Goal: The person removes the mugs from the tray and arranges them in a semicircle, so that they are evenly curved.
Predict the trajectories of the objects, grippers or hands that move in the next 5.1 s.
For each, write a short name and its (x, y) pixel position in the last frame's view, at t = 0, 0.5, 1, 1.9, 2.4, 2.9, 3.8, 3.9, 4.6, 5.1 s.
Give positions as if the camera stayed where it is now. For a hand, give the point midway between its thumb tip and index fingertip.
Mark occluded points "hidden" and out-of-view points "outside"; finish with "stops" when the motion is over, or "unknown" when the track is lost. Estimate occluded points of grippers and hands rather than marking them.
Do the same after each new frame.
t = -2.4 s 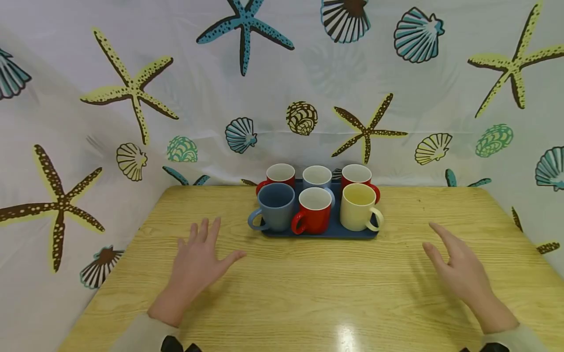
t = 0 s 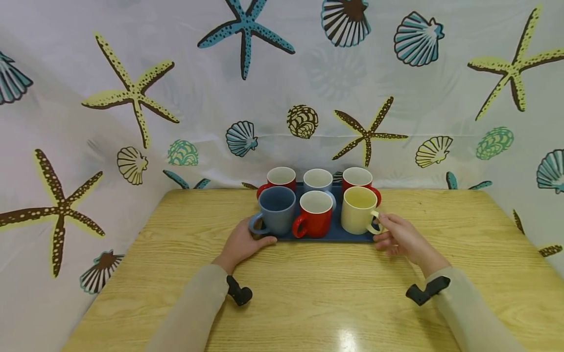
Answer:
yellow mug: (359, 210) (359, 210) (363, 211) (378, 239) (381, 265) (381, 291) (384, 321) stops
right hand: (354, 212) (353, 217) (357, 218) (379, 247) (386, 271) (392, 292) (398, 318) (398, 319) (389, 307) (386, 287)

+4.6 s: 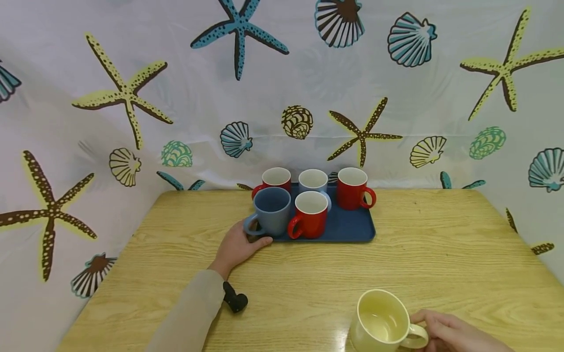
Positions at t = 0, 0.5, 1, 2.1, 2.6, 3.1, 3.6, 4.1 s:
right hand: (384, 307) (381, 287) (373, 265) (362, 232) (358, 218) (355, 206) (355, 195) (349, 190)

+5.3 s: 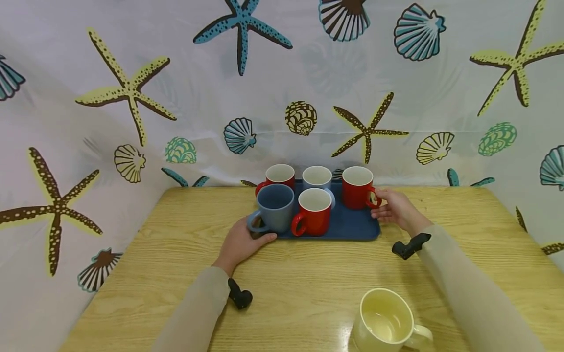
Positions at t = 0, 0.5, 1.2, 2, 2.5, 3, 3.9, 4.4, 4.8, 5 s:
red mug with white interior: (357, 187) (360, 189) (365, 205) (369, 229) (368, 245) (366, 261) (355, 279) stops
right hand: (351, 193) (355, 196) (364, 210) (371, 231) (374, 245) (373, 258) (364, 269) (362, 271) (362, 269) (362, 265)

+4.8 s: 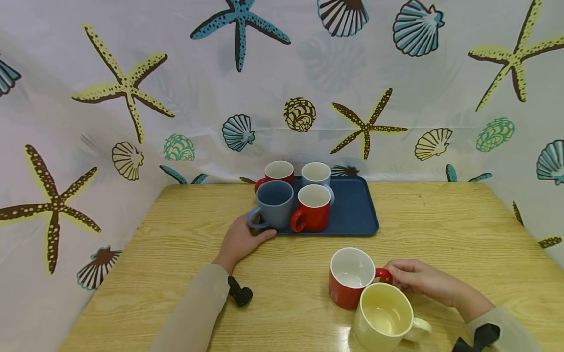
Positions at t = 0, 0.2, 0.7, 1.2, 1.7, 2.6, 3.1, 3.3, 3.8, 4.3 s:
right hand: (361, 265) (361, 261) (361, 252) (357, 241) (348, 230) (336, 208) (325, 198) (323, 196) (316, 190) (310, 188)

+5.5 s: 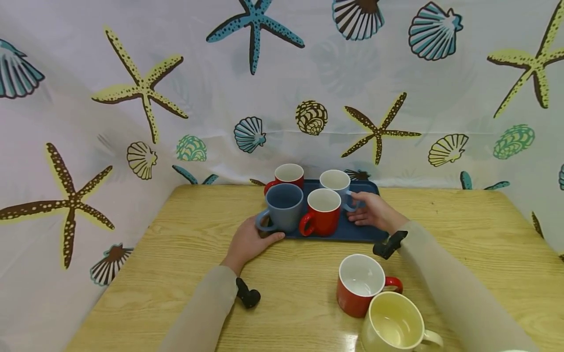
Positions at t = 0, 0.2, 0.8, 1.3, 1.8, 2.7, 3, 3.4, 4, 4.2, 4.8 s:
light blue mug with white interior: (335, 187) (339, 189) (351, 200) (359, 209) (371, 213) (348, 238) (341, 242) (331, 249) stops
right hand: (330, 196) (334, 198) (348, 203) (359, 211) (371, 219) (355, 236) (349, 235) (340, 238) (340, 241) (341, 242) (340, 246)

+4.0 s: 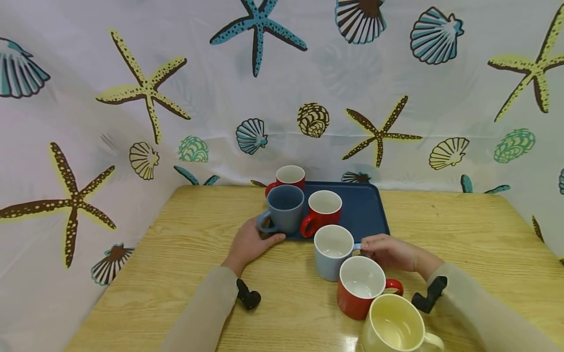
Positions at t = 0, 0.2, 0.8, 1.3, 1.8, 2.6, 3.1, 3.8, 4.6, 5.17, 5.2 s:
slate blue mug: (286, 209) (286, 209) (286, 209) (286, 209) (286, 209) (286, 209) (286, 209) (286, 209) (285, 209) (276, 207) (275, 207)
left hand: (266, 223) (266, 223) (266, 223) (265, 223) (266, 223) (261, 218) (256, 215) (255, 215) (253, 215) (243, 213) (242, 213)
right hand: (341, 243) (342, 244) (341, 248) (352, 238) (369, 222) (362, 215) (359, 217) (356, 224) stops

